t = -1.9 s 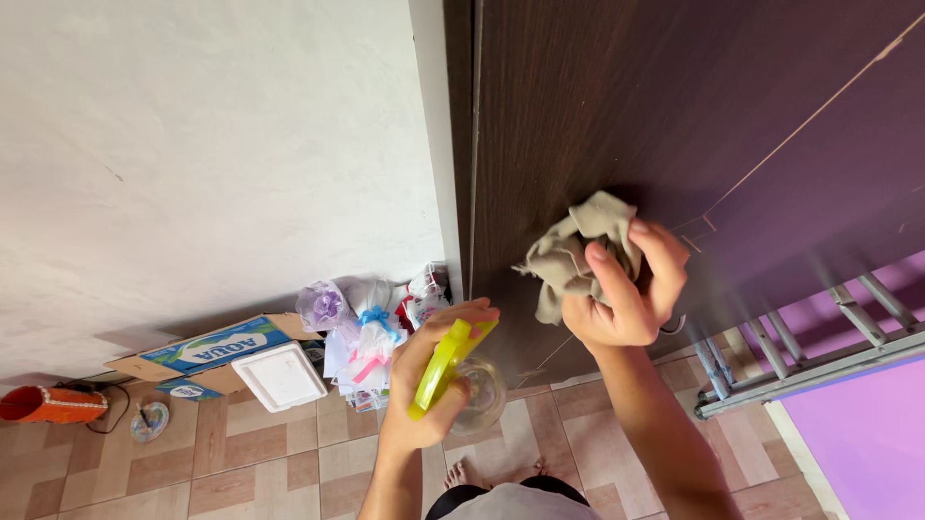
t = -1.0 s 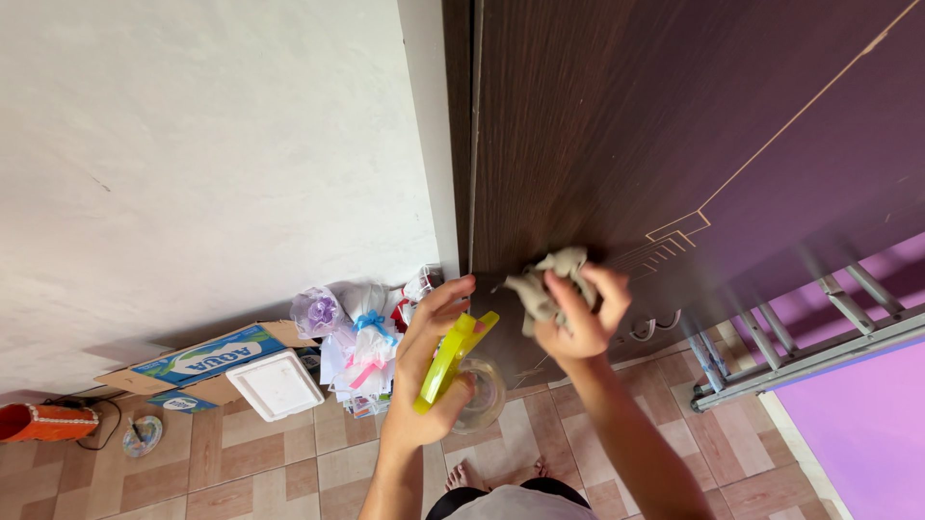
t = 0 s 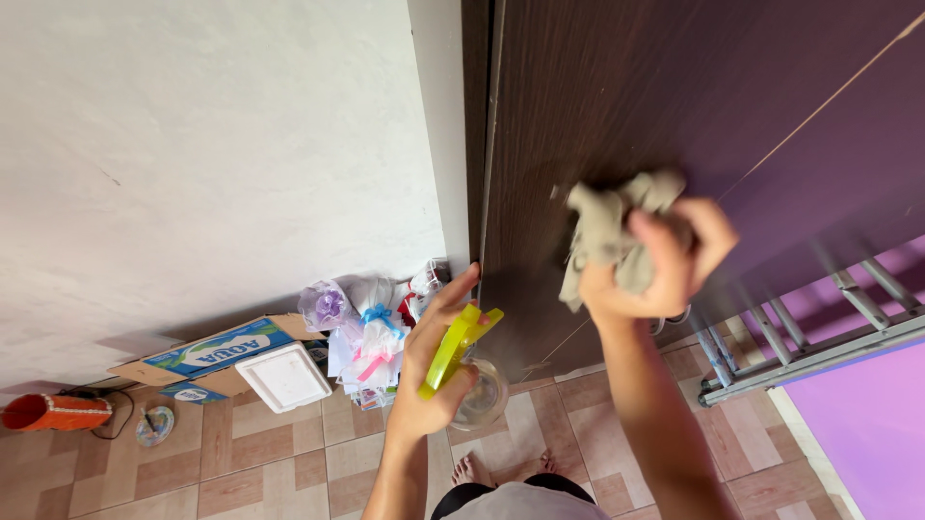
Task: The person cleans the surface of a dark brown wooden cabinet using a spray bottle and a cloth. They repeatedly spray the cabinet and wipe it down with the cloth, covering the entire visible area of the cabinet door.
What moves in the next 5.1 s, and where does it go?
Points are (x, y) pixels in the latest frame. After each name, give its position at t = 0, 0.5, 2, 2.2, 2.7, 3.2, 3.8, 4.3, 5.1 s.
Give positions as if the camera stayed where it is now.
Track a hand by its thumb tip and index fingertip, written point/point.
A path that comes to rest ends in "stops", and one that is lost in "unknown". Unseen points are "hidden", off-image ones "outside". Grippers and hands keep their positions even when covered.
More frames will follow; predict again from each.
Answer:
clear spray bottle with yellow trigger: (464, 371) (459, 374) (475, 382) (472, 399) (504, 387) (506, 402) (472, 383) (476, 389) (467, 405)
beige cleaning cloth: (616, 235) (533, 275) (528, 199) (494, 257) (633, 252) (507, 253) (643, 166) (554, 272) (505, 291)
left hand: (464, 376)/(481, 316) (461, 379)/(478, 319) (470, 387)/(489, 338) (466, 404)/(497, 357) (494, 385)/(521, 338) (496, 416)/(524, 355) (471, 393)/(484, 318) (468, 401)/(482, 335) (459, 418)/(473, 320)
right hand: (609, 223)/(642, 210) (516, 273)/(531, 264) (520, 225)/(522, 194) (494, 275)/(488, 253) (601, 241)/(637, 244) (502, 278)/(506, 253) (626, 158)/(658, 143) (536, 271)/(554, 271) (514, 293)/(505, 296)

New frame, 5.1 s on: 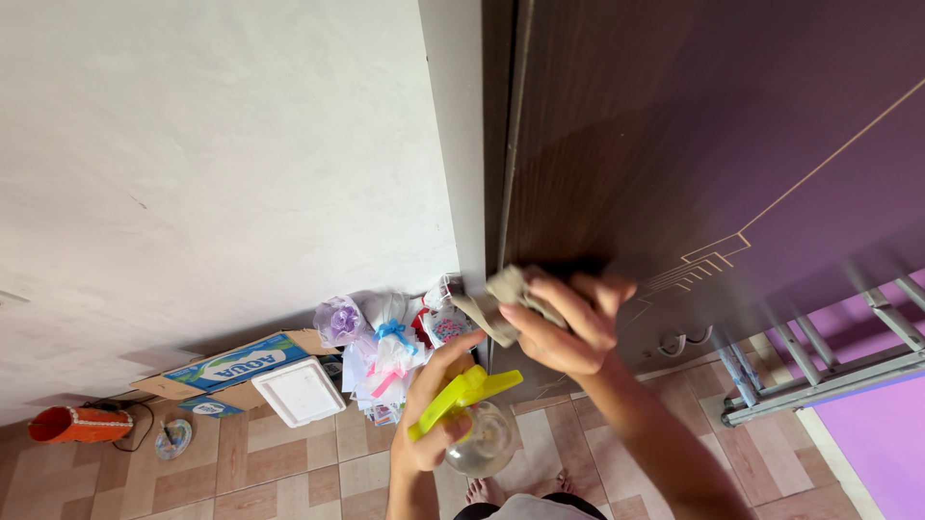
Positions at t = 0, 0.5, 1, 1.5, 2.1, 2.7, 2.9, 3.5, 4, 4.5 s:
clear spray bottle with yellow trigger: (471, 417) (473, 417) (466, 410) (453, 398) (448, 399) (469, 393) (469, 386) (480, 377) (512, 370) (532, 375)
beige cleaning cloth: (509, 303) (530, 303) (529, 296) (552, 337) (600, 244) (547, 343) (556, 337) (609, 258) (591, 302) (709, 194)
left hand: (463, 430)/(478, 332) (466, 426)/(490, 339) (458, 423)/(489, 346) (445, 408)/(482, 348) (438, 404)/(477, 348) (464, 397)/(490, 339) (461, 391)/(477, 328) (480, 374)/(491, 314) (515, 368)/(523, 302) (528, 382)/(531, 301)
right hand: (518, 305)/(508, 308) (502, 315)/(528, 305) (510, 309)/(525, 296) (509, 347)/(563, 339) (583, 231)/(608, 235) (536, 340)/(549, 336) (541, 329)/(556, 329) (597, 249)/(621, 249) (565, 300)/(593, 300) (692, 185)/(724, 186)

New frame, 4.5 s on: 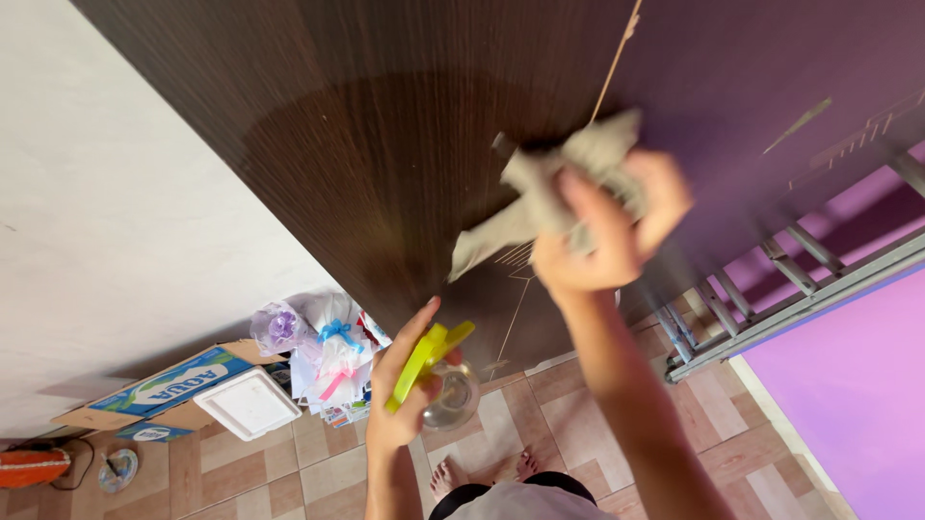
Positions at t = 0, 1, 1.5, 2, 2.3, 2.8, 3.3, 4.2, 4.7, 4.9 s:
clear spray bottle with yellow trigger: (438, 380) (478, 401) (546, 429) (530, 406) (503, 385) (507, 396) (535, 382) (570, 375) (626, 340) (644, 323)
beige cleaning cloth: (564, 188) (628, 222) (537, 303) (484, 340) (452, 344) (469, 321) (382, 371) (409, 308) (471, 280) (504, 298)
left hand: (433, 388)/(432, 305) (467, 414)/(439, 320) (513, 439)/(484, 330) (496, 416)/(448, 325) (501, 393)/(441, 327) (534, 470)/(459, 309) (417, 365)/(341, 354) (466, 339)/(414, 339) (560, 266)/(584, 241) (584, 276)/(607, 268)
right hand: (549, 180)/(574, 179) (623, 212)/(645, 201) (551, 308)/(544, 280) (549, 344)/(538, 290) (537, 419)/(522, 338) (490, 425)/(511, 326) (525, 364)/(528, 320) (569, 365)/(551, 324) (624, 323)/(613, 289) (642, 308)/(628, 274)

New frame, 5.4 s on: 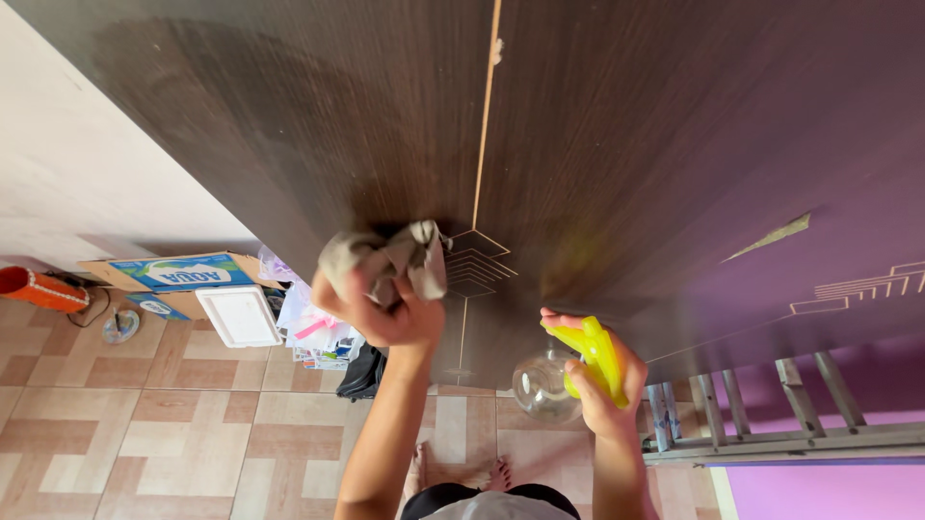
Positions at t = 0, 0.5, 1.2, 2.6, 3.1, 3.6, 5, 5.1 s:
clear spray bottle with yellow trigger: (569, 374) (580, 369) (574, 371) (519, 352) (491, 350) (475, 351) (569, 365) (578, 364)
beige cleaning cloth: (393, 263) (517, 278) (375, 233) (439, 274) (304, 165) (365, 242) (340, 167) (441, 167)
left hand: (390, 262)/(353, 259) (555, 278)/(566, 276) (385, 232)/(344, 227) (473, 289)/(477, 283) (331, 181)/(296, 153) (383, 264)/(383, 256) (359, 159)/(291, 117) (458, 213)/(427, 148)
right hand: (571, 358)/(567, 321) (581, 354)/(578, 319) (574, 356)/(566, 320) (528, 340)/(532, 302) (497, 336)/(498, 298) (478, 336)/(481, 298) (572, 348)/(571, 312) (584, 349)/(583, 312)

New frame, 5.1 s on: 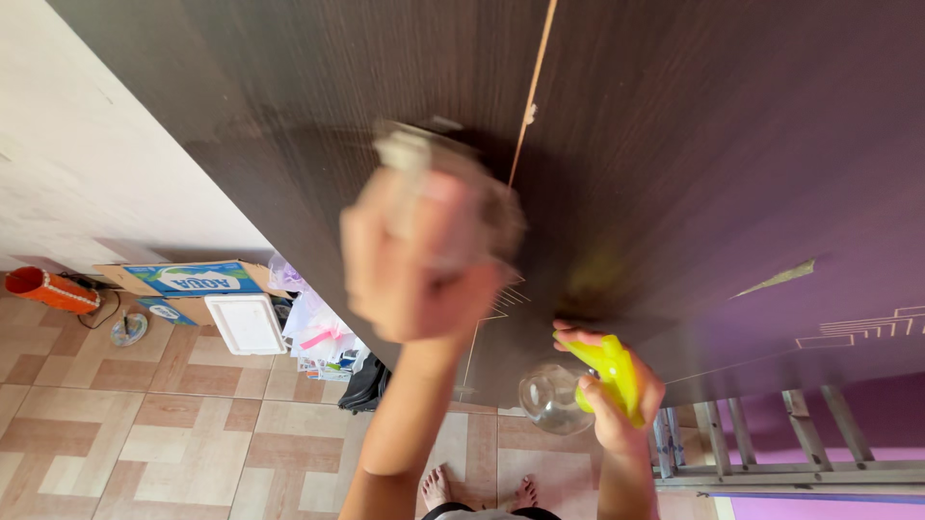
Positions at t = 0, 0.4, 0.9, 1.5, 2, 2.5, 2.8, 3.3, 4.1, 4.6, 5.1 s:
clear spray bottle with yellow trigger: (578, 387) (595, 389) (610, 388) (639, 385) (658, 387) (666, 391) (671, 393) (676, 395) (690, 397) (703, 398) (700, 398)
beige cleaning cloth: (451, 199) (454, 264) (561, 205) (459, 230) (645, 250) (526, 237) (695, 183) (650, 266) (773, 260) (610, 335) (621, 325)
left hand: (465, 241)/(439, 185) (476, 273)/(472, 265) (597, 214)/(602, 214) (453, 215)/(440, 207) (671, 255)/(701, 251) (515, 239)/(533, 208) (686, 215)/(743, 183) (672, 276)/(699, 288) (803, 274)/(868, 266) (656, 345)/(676, 347) (640, 328)/(662, 333)
right hand: (584, 373)/(585, 336) (602, 373)/(599, 334) (618, 375)/(616, 336) (646, 372)/(642, 332) (666, 377)/(661, 335) (671, 380)/(668, 339) (677, 381)/(676, 339) (683, 385)/(681, 345) (696, 386)/(692, 345) (706, 386)/(705, 345) (702, 384)/(700, 345)

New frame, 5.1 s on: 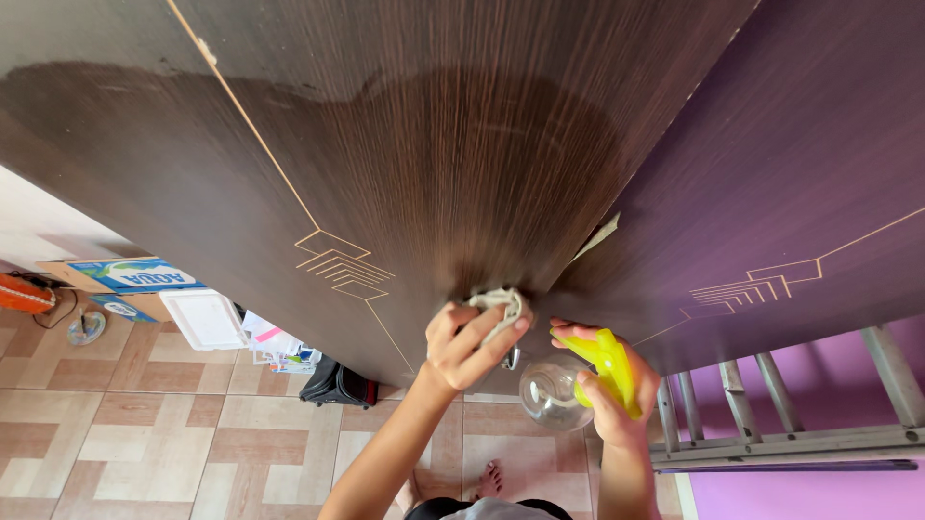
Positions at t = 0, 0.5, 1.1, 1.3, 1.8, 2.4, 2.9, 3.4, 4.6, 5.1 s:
clear spray bottle with yellow trigger: (578, 383) (576, 384) (576, 380) (573, 379) (566, 383) (549, 385) (479, 386) (432, 377) (529, 404) (535, 403)
beige cleaning cloth: (491, 312) (509, 253) (457, 318) (429, 327) (400, 292) (459, 308) (308, 301) (204, 297) (441, 305) (457, 323)
left hand: (515, 315)/(524, 318) (509, 267)/(525, 253) (462, 323)/(465, 322) (424, 322)/(421, 324) (402, 279)/(379, 288) (514, 322)/(499, 326) (300, 290)/(290, 292) (193, 282)/(156, 284) (473, 323)/(459, 311) (522, 348)/(518, 338)
right hand: (581, 369)/(580, 331) (582, 371)/(579, 331) (578, 366)/(575, 330) (576, 365)/(572, 328) (569, 365)/(568, 329) (560, 374)/(567, 334) (489, 372)/(491, 333) (440, 363)/(440, 325) (535, 387)/(543, 351) (544, 391)/(556, 350)

